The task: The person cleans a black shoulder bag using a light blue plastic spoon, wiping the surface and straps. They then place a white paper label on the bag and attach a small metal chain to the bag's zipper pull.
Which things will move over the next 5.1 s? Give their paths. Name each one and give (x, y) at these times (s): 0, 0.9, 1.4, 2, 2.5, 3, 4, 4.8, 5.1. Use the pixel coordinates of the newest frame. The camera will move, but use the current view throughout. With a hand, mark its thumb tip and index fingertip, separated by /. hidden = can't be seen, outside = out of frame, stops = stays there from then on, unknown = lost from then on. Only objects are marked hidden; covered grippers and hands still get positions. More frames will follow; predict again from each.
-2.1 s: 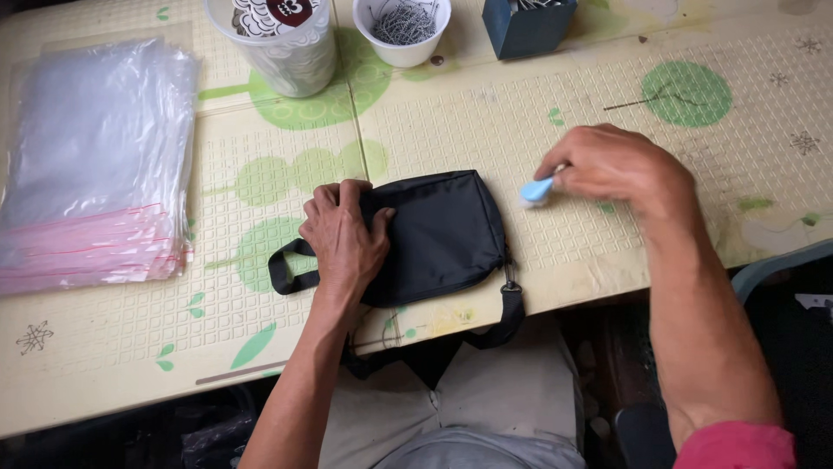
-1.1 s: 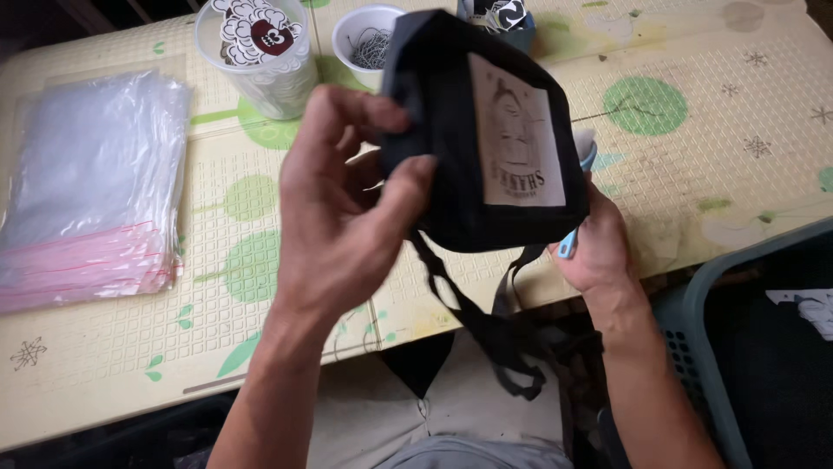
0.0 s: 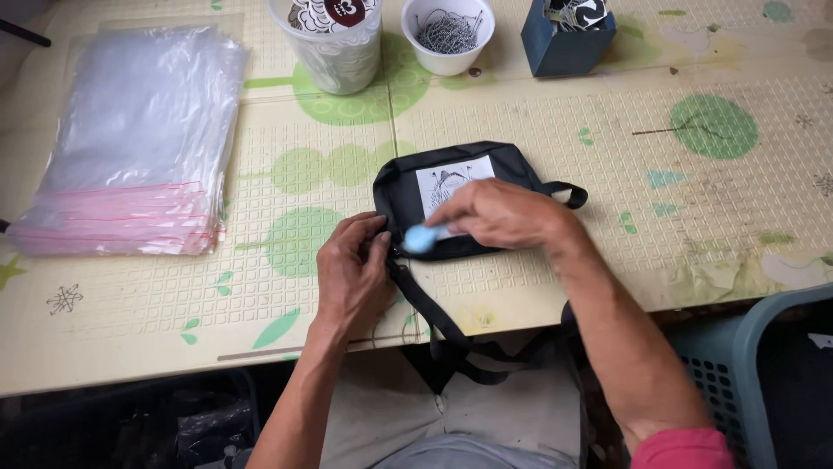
light blue spoon-shaped brush: (432, 234) (565, 213) (529, 222) (501, 240) (469, 225) (446, 186) (429, 243) (418, 233) (413, 195)
left hand: (386, 236)/(385, 220) (439, 250)/(390, 209) (447, 255)/(391, 206) (447, 260)/(390, 207) (445, 263)/(387, 209) (446, 264)/(384, 206) (432, 269)/(383, 208) (397, 246)/(380, 226) (395, 248)/(378, 231)
right hand: (451, 231)/(427, 232) (595, 213)/(573, 225) (552, 209)/(528, 216) (515, 236)/(489, 233) (490, 220)/(459, 214) (461, 191)/(440, 183) (444, 248)/(432, 247) (435, 241)/(416, 227) (423, 206)/(410, 188)

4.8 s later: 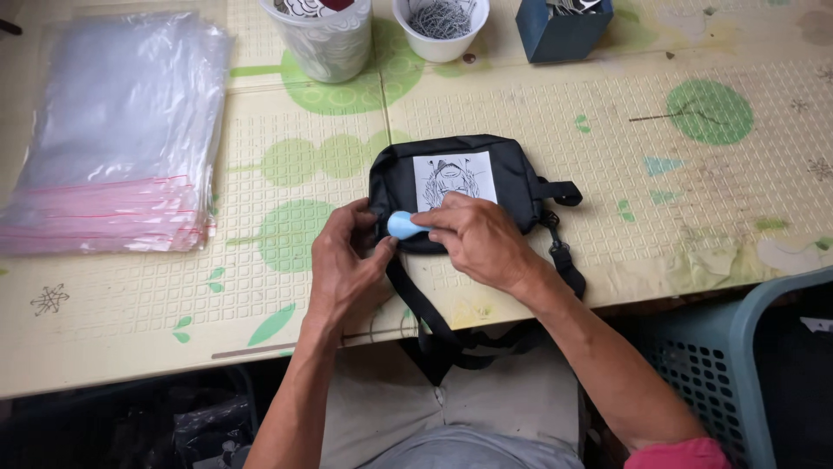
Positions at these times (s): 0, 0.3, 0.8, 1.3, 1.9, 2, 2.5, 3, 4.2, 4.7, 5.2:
light blue spoon-shaped brush: (414, 225) (409, 186) (503, 148) (466, 226) (616, 249) (578, 259) (421, 246) (537, 244) (558, 213) (643, 183) (641, 192)
left hand: (393, 238)/(374, 219) (390, 241)/(373, 223) (397, 239)/(386, 209) (409, 236)/(384, 205) (410, 232)/(400, 234) (409, 219)/(391, 228) (405, 213)/(393, 226) (408, 209)/(392, 219) (410, 210)/(397, 221) (396, 199)/(405, 210) (369, 189)/(406, 205)
right hand: (431, 234)/(412, 220) (419, 198)/(405, 180) (515, 168)/(506, 157) (483, 232)/(466, 222) (620, 269)/(623, 237) (582, 281)/(586, 245) (436, 269)/(422, 247) (547, 270)/(536, 244) (564, 246)/(564, 213) (622, 211)/(649, 187) (519, 250)/(538, 238)

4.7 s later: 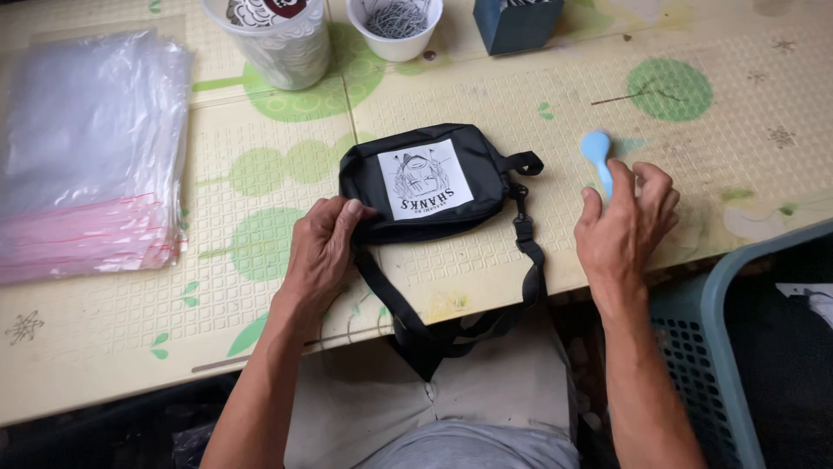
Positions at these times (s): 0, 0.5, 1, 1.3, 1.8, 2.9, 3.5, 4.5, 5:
left hand: (358, 200)/(370, 211) (327, 193)/(369, 206) (346, 222)/(364, 212) (341, 225)/(364, 213) (336, 231)/(369, 215) (430, 243)/(418, 217) (419, 208)/(412, 215) (409, 200)/(404, 206) (410, 200)/(404, 209)
right hand: (586, 194)/(608, 169) (487, 241)/(503, 228) (359, 243)/(365, 243) (356, 240)/(362, 233) (358, 243)/(360, 236) (502, 269)/(531, 252) (341, 353)/(385, 301) (416, 217)/(433, 215) (418, 217)/(431, 222)

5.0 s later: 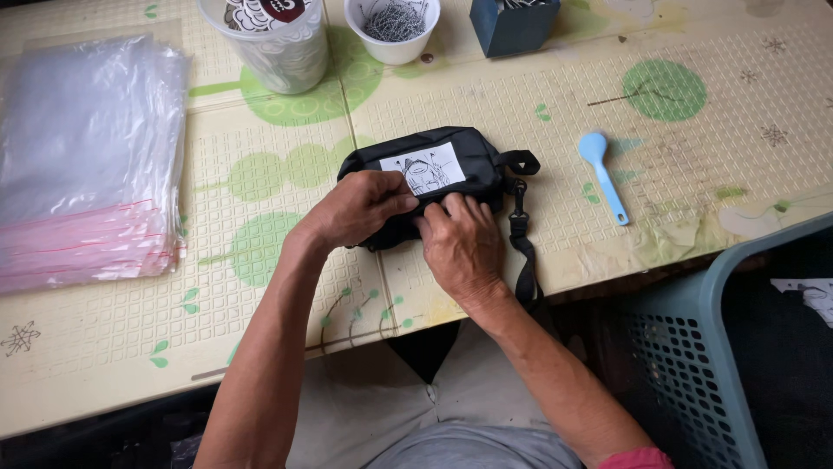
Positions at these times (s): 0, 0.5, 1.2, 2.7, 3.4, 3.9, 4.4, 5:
left hand: (412, 202)/(406, 211) (410, 201)/(404, 211) (415, 216)/(411, 212) (440, 197)/(430, 184) (438, 204)/(423, 177) (443, 202)/(423, 176) (438, 202)/(422, 179) (471, 203)/(432, 186)
right hand: (420, 219)/(434, 224) (427, 261)/(427, 236) (519, 260)/(542, 240) (476, 210)/(494, 159) (489, 189)/(495, 156) (483, 201)/(504, 160) (485, 184)/(501, 162) (501, 182)/(505, 165)

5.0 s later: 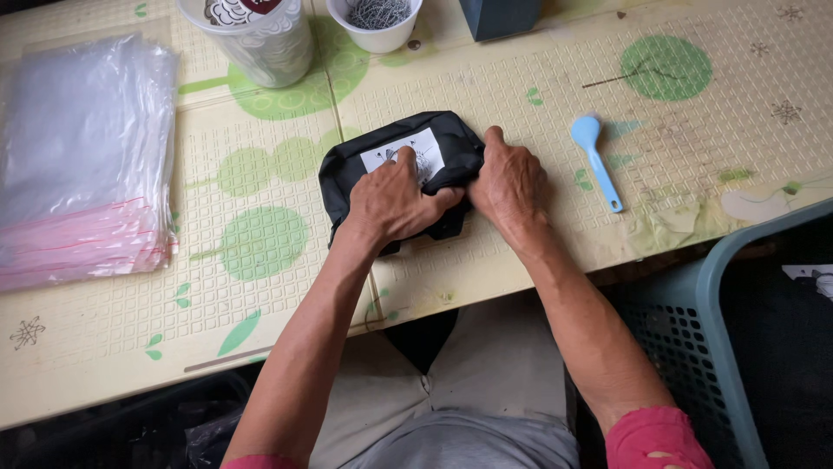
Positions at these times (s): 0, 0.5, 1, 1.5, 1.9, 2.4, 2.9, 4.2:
left hand: (450, 194)/(414, 177) (432, 198)/(411, 172) (438, 197)/(421, 170) (448, 198)/(450, 165) (454, 198)/(458, 172) (438, 193)/(447, 167) (439, 197)/(448, 173) (447, 193)/(456, 170)
right hand: (487, 172)/(490, 154) (473, 180)/(481, 154) (483, 179)/(493, 161) (474, 198)/(487, 139) (478, 177)/(473, 157) (469, 190)/(469, 153) (484, 168)/(479, 153) (480, 186)/(481, 163)

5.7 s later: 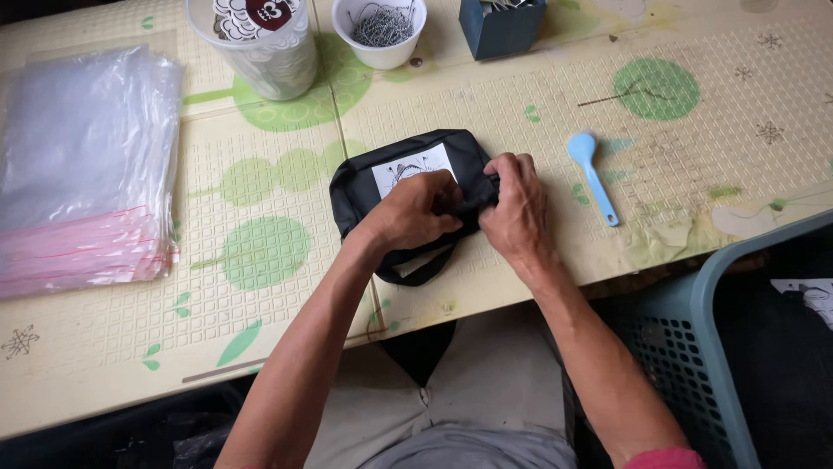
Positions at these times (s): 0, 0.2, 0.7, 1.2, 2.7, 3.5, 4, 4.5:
left hand: (457, 223)/(456, 206) (457, 225)/(457, 202) (461, 214)/(462, 203) (406, 237)/(417, 226) (391, 261)/(403, 245) (428, 246)/(427, 238) (423, 237)/(426, 232) (422, 244)/(420, 243)
right hand: (491, 196)/(490, 171) (495, 199)/(485, 172) (483, 204)/(485, 163) (491, 215)/(501, 203) (417, 251)/(418, 251) (478, 221)/(484, 222) (453, 231)/(475, 220) (480, 216)/(489, 218)

